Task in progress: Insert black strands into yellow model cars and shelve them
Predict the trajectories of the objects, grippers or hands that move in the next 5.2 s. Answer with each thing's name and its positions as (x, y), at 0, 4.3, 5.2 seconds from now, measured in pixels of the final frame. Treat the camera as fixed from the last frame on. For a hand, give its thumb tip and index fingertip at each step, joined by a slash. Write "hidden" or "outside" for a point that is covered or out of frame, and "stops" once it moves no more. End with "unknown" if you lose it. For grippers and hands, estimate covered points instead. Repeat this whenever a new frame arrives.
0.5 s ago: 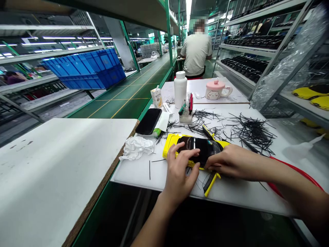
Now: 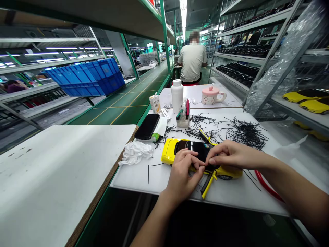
red-handled scissors: (265, 180) hidden (281, 180)
translucent glue bottle with nozzle: (288, 152) (288, 152) (241, 166)
thin black strand: (204, 165) (193, 163) (189, 164)
left hand: (202, 167)/(200, 171) (189, 164)/(180, 175) (184, 163)/(181, 173)

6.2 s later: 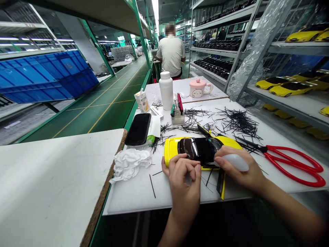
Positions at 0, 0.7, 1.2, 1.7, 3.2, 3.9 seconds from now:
translucent glue bottle with nozzle: (235, 163) (236, 162) (280, 155) (274, 128) (282, 131) (282, 131)
black tweezers: (259, 153) (259, 153) (259, 153) (259, 153) (253, 156) (243, 156)
thin black strand: (202, 165) (202, 165) (199, 162) (197, 161) (211, 165) (202, 167)
left hand: (195, 167)/(194, 180) (195, 166)/(194, 180) (193, 164)/(192, 175) (192, 162)/(190, 168) (204, 168)/(200, 182) (191, 165)/(191, 172)
right hand: (215, 159)/(217, 166) (216, 159)/(218, 166) (248, 144)/(238, 150) (268, 130)/(269, 129) (234, 170)/(229, 162) (234, 170)/(226, 170)

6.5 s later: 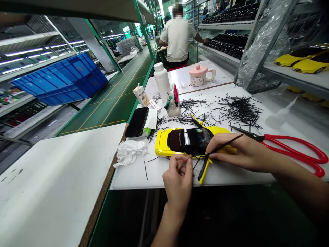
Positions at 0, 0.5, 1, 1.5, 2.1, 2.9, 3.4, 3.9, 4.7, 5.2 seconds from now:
black tweezers: (224, 145) (224, 145) (223, 145) (224, 144) (225, 143) (229, 140) (233, 138) (235, 131) (242, 103) (242, 124)
thin black strand: (194, 157) (196, 156) (196, 157) (196, 158) (194, 160) (194, 160) (199, 156) (194, 156) (187, 159) (187, 165)
left hand: (190, 161)/(187, 163) (193, 156)/(184, 162) (194, 157)/(184, 164) (194, 159)/(186, 170) (190, 162)/(186, 171) (188, 159)/(177, 164) (196, 156)/(181, 158) (191, 157)/(177, 161) (184, 162)/(170, 164) (188, 167)/(174, 167)
right hand: (212, 157)/(208, 158) (213, 157)/(208, 159) (212, 157)/(208, 158) (213, 157)/(207, 155) (212, 157)/(207, 155) (217, 156)/(212, 151) (218, 153)/(213, 150) (219, 144)/(215, 140) (239, 119)/(236, 124) unknown

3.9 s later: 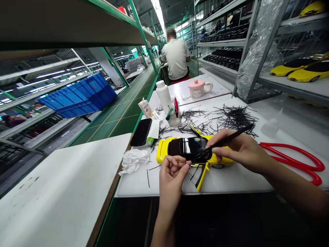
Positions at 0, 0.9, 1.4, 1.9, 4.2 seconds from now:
black tweezers: (227, 139) (235, 114) (238, 132) (241, 152) (241, 152)
thin black strand: (192, 163) (187, 165) (187, 171) (181, 173) hidden
left hand: (189, 164)/(176, 167) (183, 169)/(171, 171) (186, 173)/(174, 174) (183, 177)/(170, 174) unknown
right hand: (212, 152)/(210, 148) (230, 129)/(230, 133) unknown

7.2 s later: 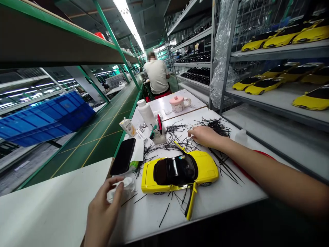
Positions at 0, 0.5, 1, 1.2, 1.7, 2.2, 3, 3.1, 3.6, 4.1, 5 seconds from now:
thin black strand: hidden hidden hidden hidden hidden hidden hidden hidden (161, 148) (146, 139) hidden
left hand: (124, 183)/(123, 180) (151, 143)/(153, 144) (156, 150)/(157, 150) (156, 149)/(157, 150) (154, 149)/(155, 150) (146, 147)/(148, 148) (161, 154)/(163, 149) (161, 153)/(163, 148) (161, 152)/(162, 151) (148, 145)/(145, 141) (160, 153)/(163, 150)
right hand: (192, 138)/(189, 139) (189, 137)/(189, 140) (186, 148)/(183, 149) (186, 149)/(184, 152) (186, 133)/(186, 134) (186, 134)/(186, 134) (183, 138)/(188, 142) (184, 138)/(187, 141) (184, 139)/(187, 142) (184, 138)/(188, 141) (182, 141)/(186, 143)

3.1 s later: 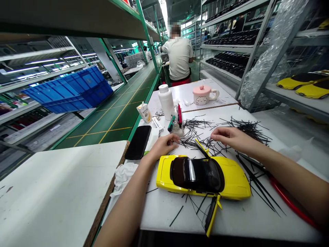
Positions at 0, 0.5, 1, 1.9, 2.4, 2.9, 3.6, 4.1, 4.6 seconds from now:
thin black strand: hidden (179, 141) (165, 130) hidden hidden hidden hidden hidden hidden
small bunch of black strands: hidden hidden hidden hidden hidden hidden (235, 127) (237, 119) (241, 108)
left hand: (178, 146)/(180, 141) (178, 146)/(179, 144) (167, 136)/(164, 132) (177, 147)/(180, 143) (186, 143)/(190, 144) (182, 139)/(183, 141) (178, 139)/(180, 141) stops
right hand: (210, 137)/(212, 141) (210, 137)/(211, 141) (209, 137)/(211, 140) (206, 139)/(208, 141) (211, 133)/(212, 136) (243, 114)/(236, 114) (236, 130)/(235, 130) (238, 112)/(239, 113) (239, 111)/(241, 112)

